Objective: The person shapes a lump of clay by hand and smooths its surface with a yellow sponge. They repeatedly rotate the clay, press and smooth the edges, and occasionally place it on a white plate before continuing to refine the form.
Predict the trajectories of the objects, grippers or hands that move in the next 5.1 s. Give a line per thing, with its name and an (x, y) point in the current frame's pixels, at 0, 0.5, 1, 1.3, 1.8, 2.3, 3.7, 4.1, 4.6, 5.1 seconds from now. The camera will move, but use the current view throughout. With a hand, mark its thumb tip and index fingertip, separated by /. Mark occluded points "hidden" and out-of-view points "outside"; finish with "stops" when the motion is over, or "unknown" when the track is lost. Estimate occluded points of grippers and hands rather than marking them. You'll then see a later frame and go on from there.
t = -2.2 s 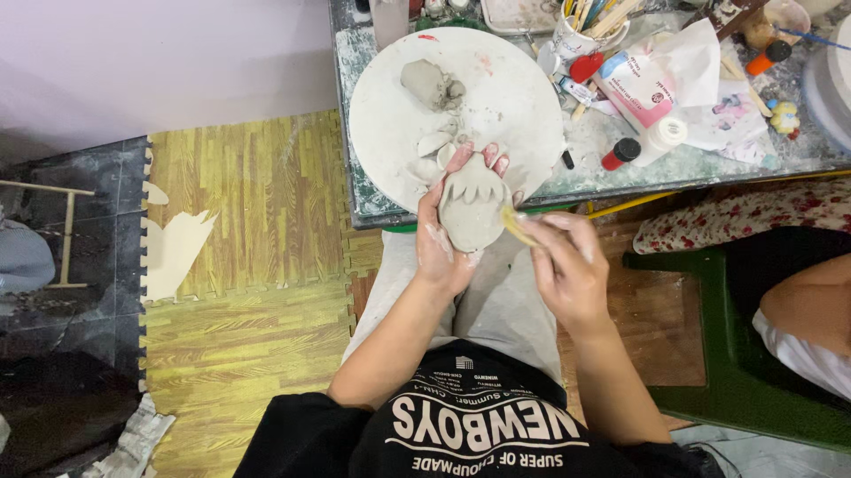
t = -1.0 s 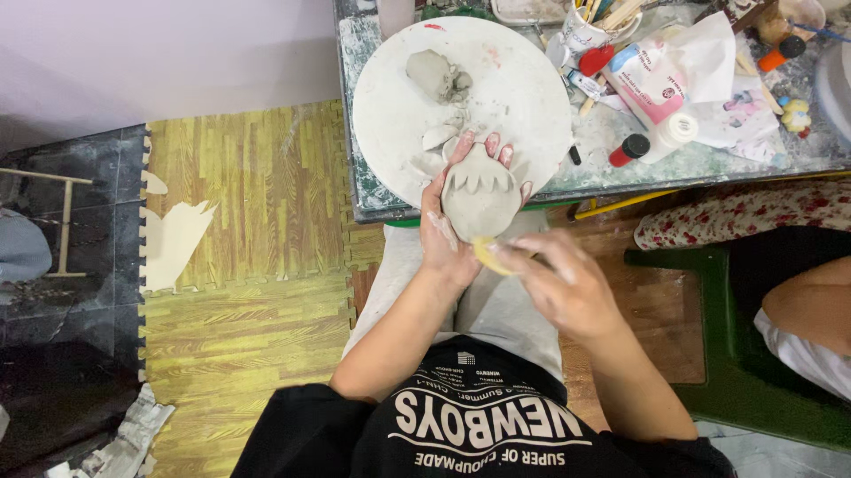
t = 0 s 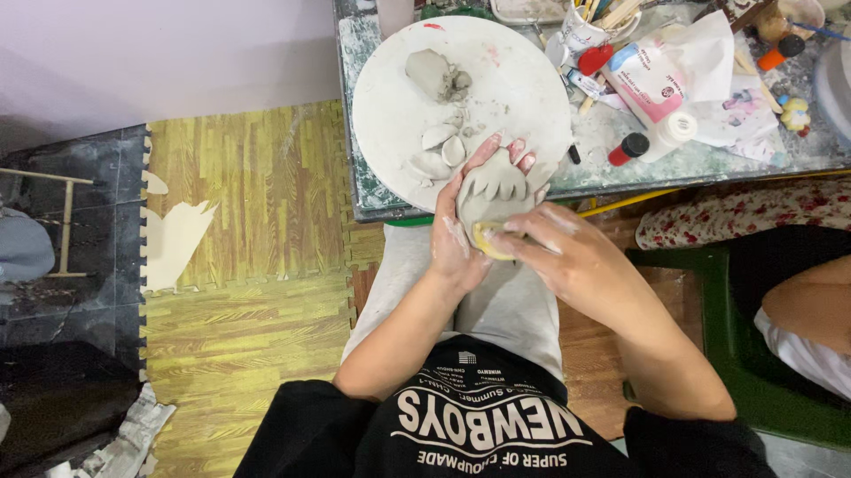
flat grey carved clay piece: (495, 197) (486, 203) (483, 209) (483, 214) (481, 211) (478, 207) (484, 221) (486, 214) (477, 210) (475, 197)
yellow sponge: (492, 240) (496, 243) (581, 196) (503, 185) (502, 186) (512, 212) (492, 201) (545, 160) (546, 210) (532, 229)
left hand: (458, 173)/(498, 137) (455, 180)/(489, 146) (451, 181)/(487, 143) (452, 185)/(492, 150) (451, 181)/(490, 146) (443, 175)/(486, 143) (450, 182)/(499, 154) (450, 179)/(497, 152) (446, 175)/(488, 145) (444, 167)/(478, 135)
right hand: (537, 255)/(494, 237) (525, 255)/(495, 237) (565, 202)/(569, 181) (521, 204)/(506, 179) (514, 202)/(501, 179) (530, 227)/(518, 195) (497, 195)/(493, 181) (537, 167)/(537, 147) (550, 212)/(547, 199) (525, 232)/(527, 218)

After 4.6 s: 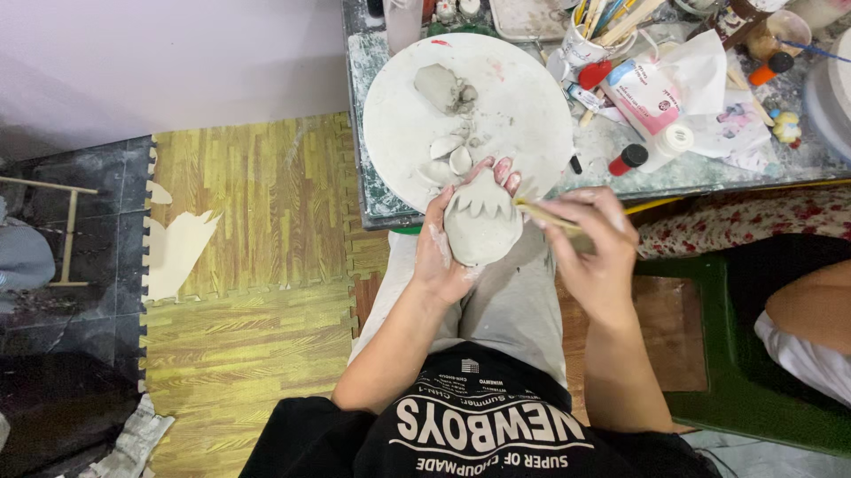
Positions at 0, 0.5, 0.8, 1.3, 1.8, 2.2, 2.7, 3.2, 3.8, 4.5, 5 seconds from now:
flat grey carved clay piece: (481, 219) (479, 207) (478, 204) (478, 206) (473, 204) (468, 199) (465, 189) (464, 201) (448, 189) (431, 177) (440, 174)
yellow sponge: (548, 219) (535, 237) (545, 233) (539, 225) (491, 251) (520, 227) (482, 251) (520, 225) (547, 185) (542, 195) (542, 199)
left hand: (451, 185)/(491, 156) (449, 177)/(482, 147) (449, 179)/(475, 145) (449, 192)/(472, 158) (450, 190)/(471, 158) (438, 189)/(459, 162) (431, 175)/(453, 142) (437, 184)/(468, 147) (402, 172)/(427, 124) (376, 170)/(406, 152) (390, 165)/(411, 148)
right hand: (552, 221)/(549, 208) (528, 241)/(530, 226) (542, 238)/(546, 223) (539, 231)/(538, 220) (514, 252)/(502, 243) (532, 237)/(519, 227) (514, 248)/(499, 243) (539, 228)/(527, 224) (552, 175)/(554, 159) (553, 184)/(540, 173) (551, 186)/(540, 174)

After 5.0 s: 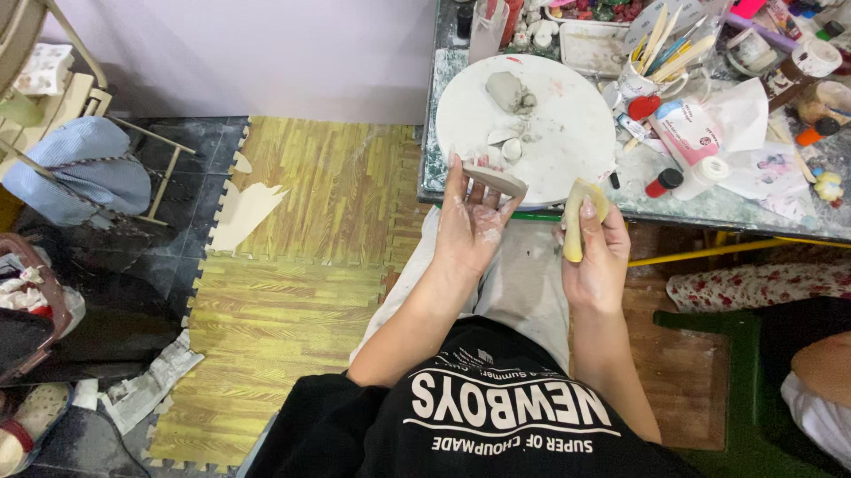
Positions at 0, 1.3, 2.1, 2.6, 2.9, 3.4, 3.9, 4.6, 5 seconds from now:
flat grey carved clay piece: (493, 179) (498, 211) (494, 214) (494, 211) (498, 203) (520, 207) (522, 207) (523, 186) (515, 185)
yellow sponge: (581, 216) (540, 225) (509, 190) (530, 196) (535, 198) (611, 198) (604, 169) (625, 196) (554, 181)
left hand: (453, 162)/(473, 155) (466, 181)/(524, 156) (464, 180)/(521, 159) (466, 198)/(516, 167) (471, 204)/(511, 160) (539, 226)/(507, 150) (538, 227)/(508, 163) (537, 208)/(561, 146) (522, 213)/(526, 139)
right hand: (591, 205)/(583, 194) (550, 235)/(552, 216) (519, 215)/(506, 191) (549, 210)/(542, 188) (554, 204)/(545, 189) (611, 193)/(614, 182) (617, 181)/(602, 162) (625, 190)/(627, 177) (567, 196)/(556, 175)

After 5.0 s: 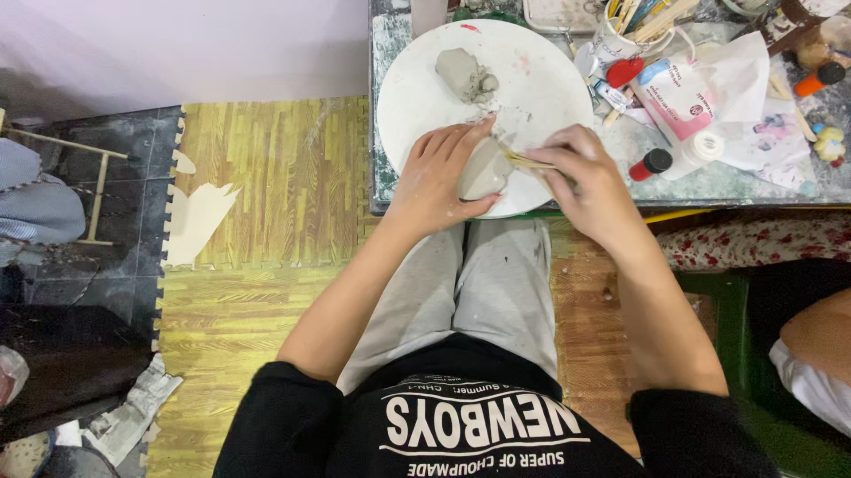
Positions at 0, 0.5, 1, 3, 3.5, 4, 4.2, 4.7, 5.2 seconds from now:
flat grey carved clay piece: (484, 170) (487, 171) (457, 142) (511, 174) (523, 181) (519, 180) (514, 178) (496, 173) (499, 173)
yellow sponge: (528, 161) (527, 151) (601, 165) hidden outside outside (611, 101) (540, 159) (495, 156)
left hand: (495, 199)/(491, 116) (496, 210)/(489, 118) (477, 148)/(438, 73) (518, 207)/(510, 127) (535, 213)/(522, 124) (525, 217)/(514, 120) (518, 218)/(499, 117) (506, 217)/(475, 108) (502, 214)/(471, 123)
right hand: (543, 176)/(529, 154) (544, 167)/(530, 146) (601, 160)/(604, 144) unknown

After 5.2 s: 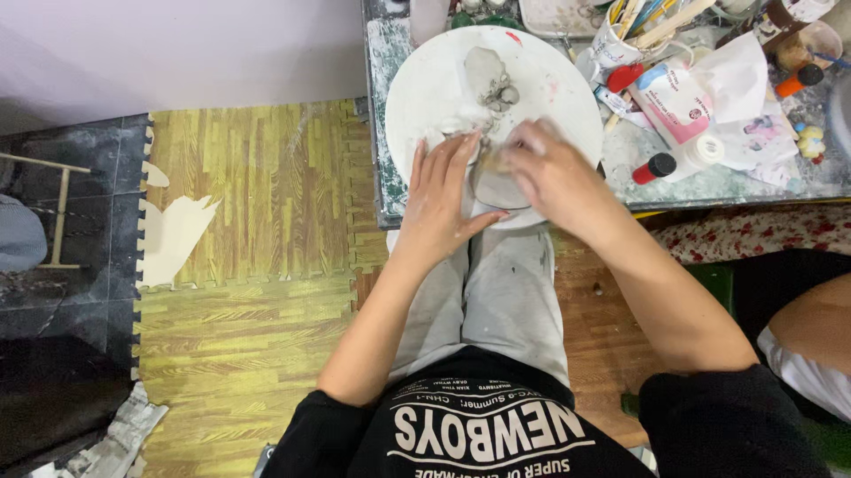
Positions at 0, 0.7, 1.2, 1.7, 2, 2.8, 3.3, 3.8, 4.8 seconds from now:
yellow sponge: (497, 161) (510, 149) (503, 158) (485, 165) (480, 165) (533, 173) (534, 204) (539, 205) (546, 202)
left hand: (507, 219)/(475, 129) (459, 149)/(466, 112) (442, 168)/(444, 139) (479, 215)/(435, 169) (480, 216)/(432, 165) (511, 219)/(473, 150) (485, 202)/(473, 156) (480, 204)/(474, 161) (500, 212)/(468, 155)
right hand: (516, 174)/(502, 165) (526, 162)/(511, 141) (523, 172)/(501, 156) (511, 175)/(485, 158) (503, 175)/(475, 161) (549, 187)/(534, 171) (555, 220)/(537, 198) (560, 221)/(546, 204) (565, 209)/(538, 191)

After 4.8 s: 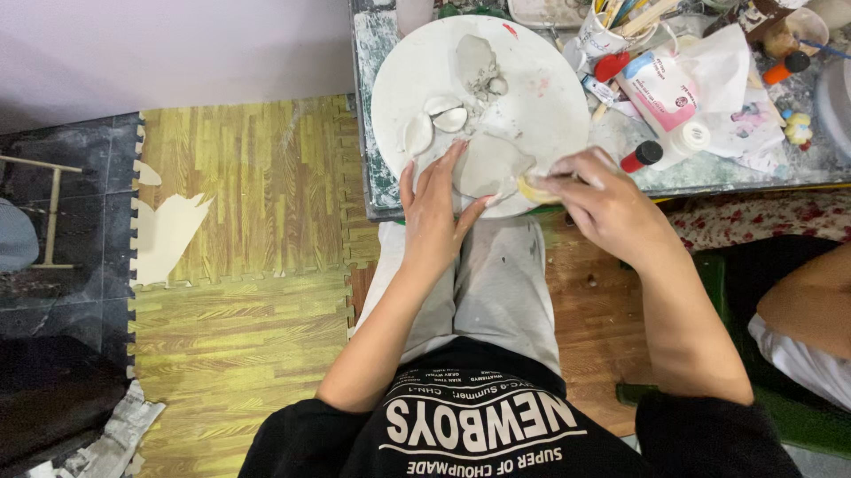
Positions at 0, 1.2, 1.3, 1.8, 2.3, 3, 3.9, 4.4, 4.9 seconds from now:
yellow sponge: (535, 190) (549, 165) (535, 162) (540, 183) (534, 164) (523, 192) (543, 171) (483, 163) (493, 147)
left hand: (489, 202)/(456, 145) (487, 206)/(454, 146) (487, 203)/(454, 146) (490, 204)/(458, 146) (492, 203)/(457, 148) (493, 219)/(456, 144) (490, 214)/(456, 145) (495, 215)/(429, 134) (498, 214)/(430, 134)
right hand: (554, 197)/(526, 179) (575, 179)/(552, 156) (566, 184)/(539, 159) (557, 188)/(531, 174) (558, 176)/(534, 164) (537, 203)/(518, 193) (559, 183)/(537, 169) (506, 173)/(485, 163) (511, 155)/(484, 148)

